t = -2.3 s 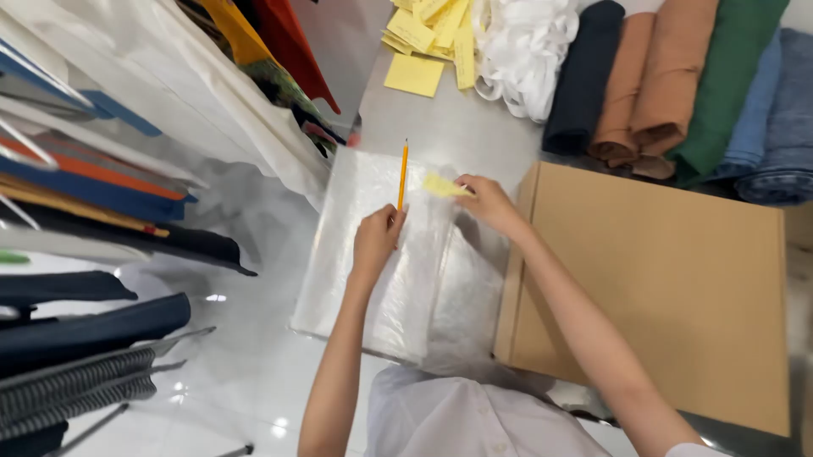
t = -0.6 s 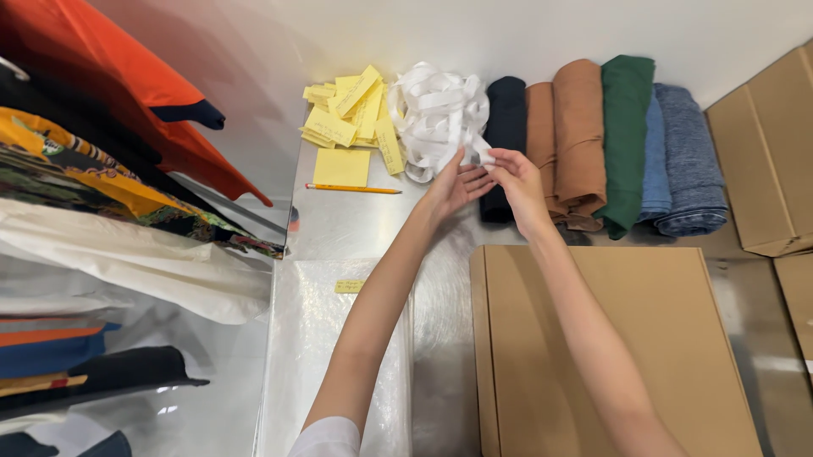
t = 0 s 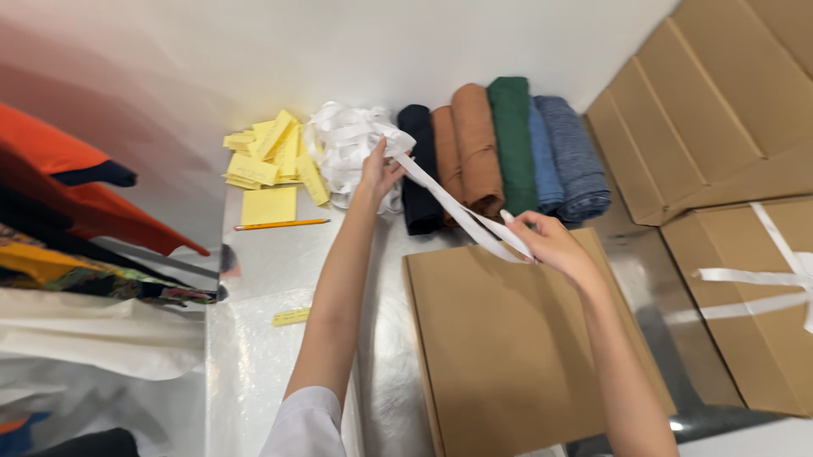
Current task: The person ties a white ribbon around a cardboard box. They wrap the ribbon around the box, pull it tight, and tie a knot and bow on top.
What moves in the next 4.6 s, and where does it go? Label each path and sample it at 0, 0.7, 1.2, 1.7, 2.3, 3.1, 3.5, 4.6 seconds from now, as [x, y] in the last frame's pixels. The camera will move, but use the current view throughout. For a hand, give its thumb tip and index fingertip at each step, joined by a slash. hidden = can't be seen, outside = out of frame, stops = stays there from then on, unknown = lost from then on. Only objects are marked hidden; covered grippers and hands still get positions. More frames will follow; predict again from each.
long white ribbon: [455, 209] [461, 230] [492, 240] [501, 302] [535, 377] outside outside outside
left hand: [385, 135]/[384, 147] [476, 216]/[439, 182] [422, 270]/[411, 254] [471, 309]/[444, 293] [502, 382]/[491, 370] outside outside outside
right hand: [509, 225]/[507, 235] [494, 220]/[493, 213] [570, 205]/[562, 194] [546, 293]/[534, 282] [607, 427]/[596, 427] outside outside outside

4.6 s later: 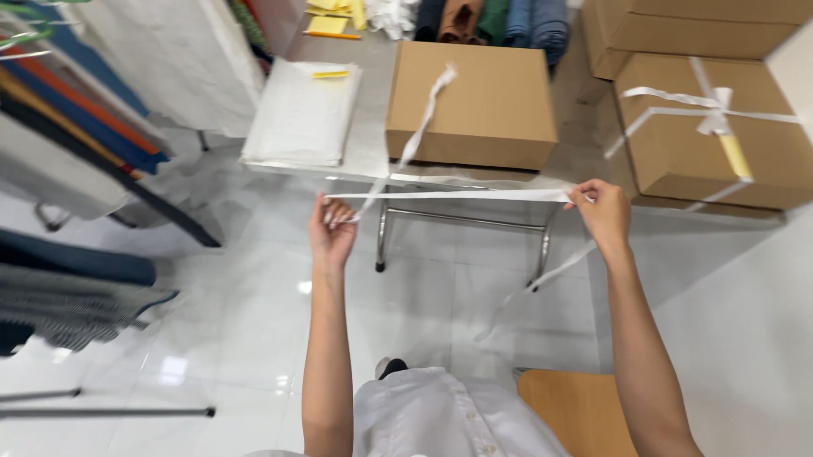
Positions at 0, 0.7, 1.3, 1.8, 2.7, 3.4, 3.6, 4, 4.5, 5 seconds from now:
long white ribbon: [464, 194] [475, 215] [503, 205] [489, 202] [474, 166] [475, 104] [473, 100] [469, 89] [462, 99] [460, 117]
left hand: [323, 192]/[325, 202] [421, 197]/[422, 195] [471, 197]/[468, 212] [422, 186]/[416, 196] [393, 147]/[386, 157] [397, 95]/[389, 104] [397, 89]/[389, 98] [393, 78]/[386, 87] [385, 87]/[387, 94] [373, 121]/[374, 124]
right hand: [570, 194]/[571, 192] [483, 209]/[476, 201] [533, 210]/[531, 201] [569, 212]/[569, 208] [562, 173]/[574, 179] [556, 107]/[567, 117] [554, 101]/[563, 110] [548, 94]/[555, 102] [542, 126]/[543, 124] [541, 136]/[540, 141]

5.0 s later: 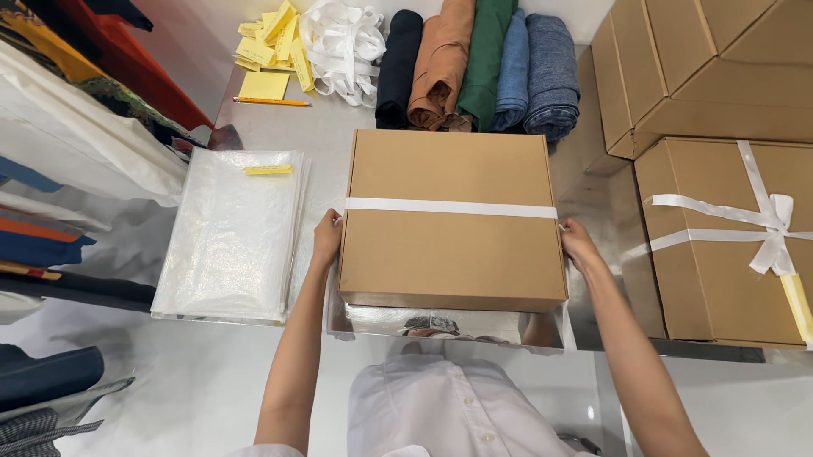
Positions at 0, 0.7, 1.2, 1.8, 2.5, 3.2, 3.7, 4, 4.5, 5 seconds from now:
long white ribbon: [451, 207] [450, 202] [559, 242] [396, 193] [439, 149] [494, 153] stops
flat brown cardboard box: [452, 213] [462, 243] [468, 175] [466, 107] [471, 78] stops
left hand: [341, 221]/[343, 223] [330, 244]/[333, 246] [329, 198]/[333, 197] [375, 164]/[376, 166] [439, 145]/[438, 144] [499, 150]/[499, 147] stops
right hand: [552, 223]/[551, 229] [569, 237]/[557, 238] [577, 209]/[577, 213] [549, 156]/[543, 156] [506, 139]/[503, 140] [509, 136]/[506, 139] [517, 141]/[515, 141] [568, 131]/[562, 135] [561, 133]/[560, 136] [537, 135]/[536, 131]

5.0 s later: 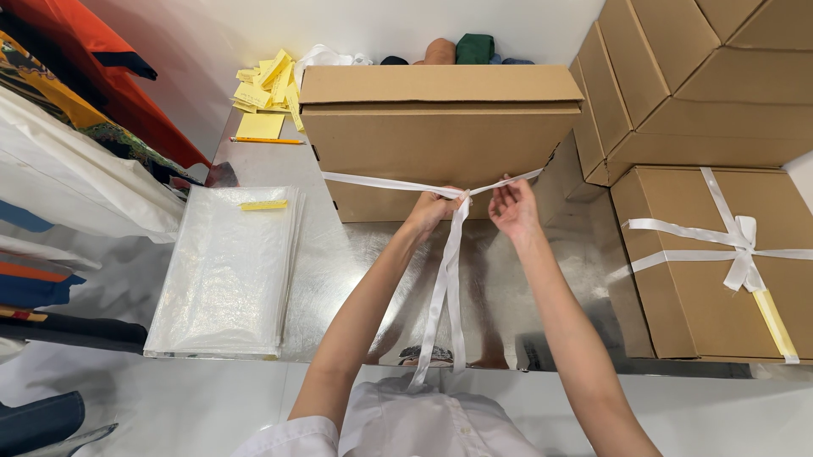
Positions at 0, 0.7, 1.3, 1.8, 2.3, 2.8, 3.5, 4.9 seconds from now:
long white ribbon: [465, 196] [464, 193] [455, 193] [448, 196] [454, 195] stops
left hand: [470, 196]/[472, 193] [469, 194]/[470, 184] [462, 198]/[460, 190] [452, 202]/[450, 201] [464, 201]/[462, 193] [461, 199]/[463, 193] [450, 198]/[454, 197] [463, 203]/[457, 191]
right hand: [507, 182]/[506, 177] [476, 187]/[473, 178] [450, 190]/[459, 189] [474, 182]/[477, 184] [458, 185]/[461, 185] [457, 192]/[460, 191] [471, 184]/[469, 180] [457, 182]/[458, 181]

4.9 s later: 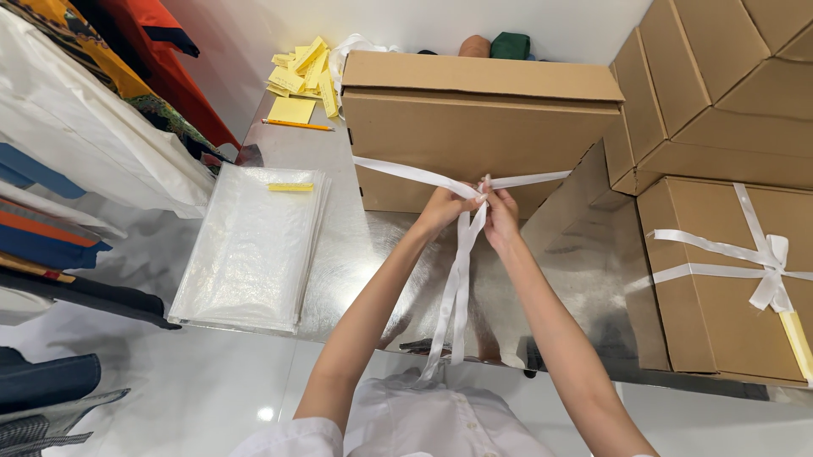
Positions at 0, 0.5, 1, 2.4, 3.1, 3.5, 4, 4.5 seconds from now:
long white ribbon: [480, 196] [476, 198] [469, 204] [464, 205] [474, 205] [473, 199] stops
left hand: [489, 200]/[484, 188] [487, 204]/[484, 199] [471, 206]/[466, 200] [470, 205]/[465, 210] [483, 204]/[467, 207] [478, 202]/[468, 199] [480, 193]/[471, 194] [478, 194]/[471, 196]
right hand: [484, 179]/[484, 178] [476, 193]/[479, 188] [469, 203]/[473, 196] [458, 210]/[453, 208] [465, 215]/[469, 211] [464, 233]/[465, 226] [482, 306]/[488, 305] [457, 242]/[460, 233]

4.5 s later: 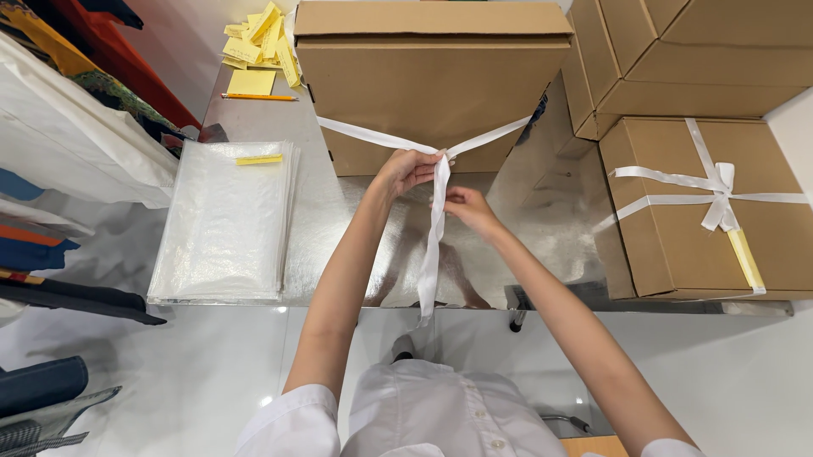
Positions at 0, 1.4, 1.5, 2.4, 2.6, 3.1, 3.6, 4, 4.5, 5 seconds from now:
long white ribbon: [443, 156] [441, 151] [440, 149] [444, 156] [446, 155] [450, 159] [444, 163] [449, 154] [448, 132] [445, 130]
left hand: [448, 154]/[443, 157] [444, 148]/[442, 152] [443, 146]/[442, 150] [447, 154]/[442, 154] [451, 153]/[445, 154] [455, 155]/[452, 158] [451, 160]/[447, 158] [447, 149]/[442, 147] [456, 129]/[452, 124] [450, 125]/[444, 132]
right hand: [433, 205]/[435, 196] [506, 285]/[507, 282] [520, 295]/[524, 292] [560, 216]/[559, 205] [519, 167]/[514, 158] [493, 138]/[488, 135] [507, 128]/[504, 130] [460, 132]/[461, 134] [447, 126]/[453, 134] [445, 128]/[453, 135]

